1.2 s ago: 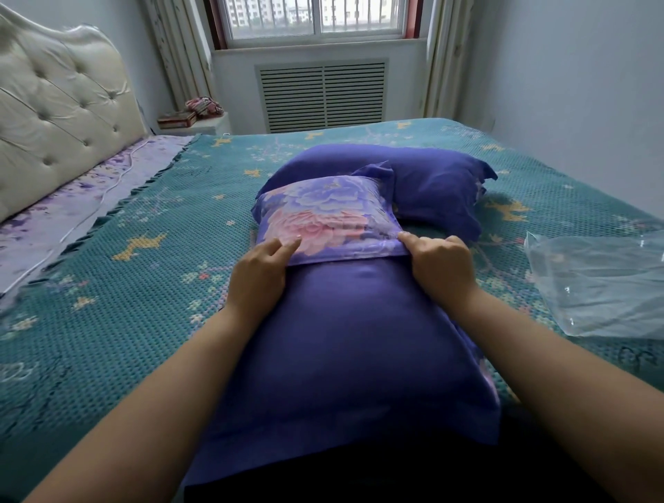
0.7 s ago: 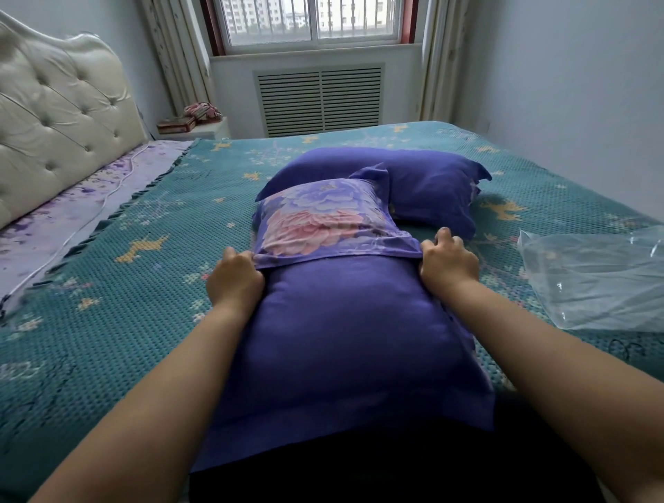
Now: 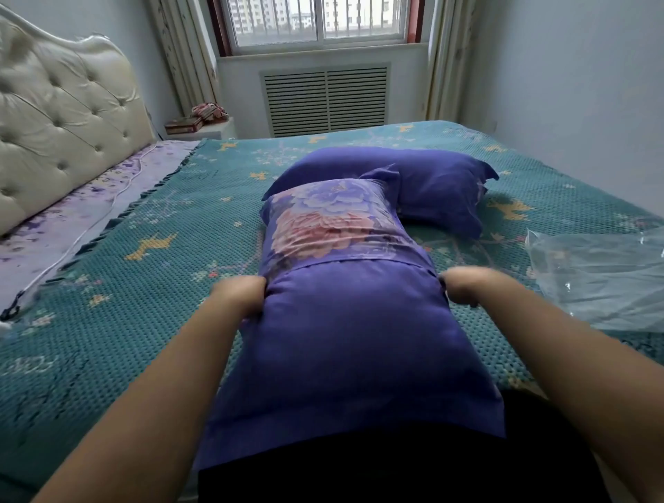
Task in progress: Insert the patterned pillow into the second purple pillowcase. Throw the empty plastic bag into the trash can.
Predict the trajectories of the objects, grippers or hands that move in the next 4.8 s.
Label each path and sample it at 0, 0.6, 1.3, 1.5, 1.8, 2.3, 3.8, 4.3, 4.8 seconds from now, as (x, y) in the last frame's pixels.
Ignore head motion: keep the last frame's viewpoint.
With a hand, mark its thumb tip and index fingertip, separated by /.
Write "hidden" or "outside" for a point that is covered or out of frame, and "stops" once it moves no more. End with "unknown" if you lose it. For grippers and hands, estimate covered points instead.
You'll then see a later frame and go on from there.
pillow in purple floral pillowcase: (351, 290) (348, 292) (319, 212) (317, 225) (314, 228) (327, 229) stops
clear plastic bag: (602, 280) (602, 280) (602, 280) (602, 280) (602, 280) (602, 280) (657, 353) outside outside
left hand: (258, 299)/(258, 289) (295, 270)/(263, 273) (299, 222)/(292, 208) (307, 246)/(300, 234) (352, 266)/(345, 255) (421, 295)/(424, 294) (511, 268)/(525, 286) (546, 301)/(547, 259) (517, 307)/(530, 295)
right hand: (444, 291)/(443, 290) (389, 264)/(383, 278) (334, 211)/(344, 178) (374, 267)/(390, 231) (409, 299)/(416, 264) (527, 311)/(541, 312) outside outside outside

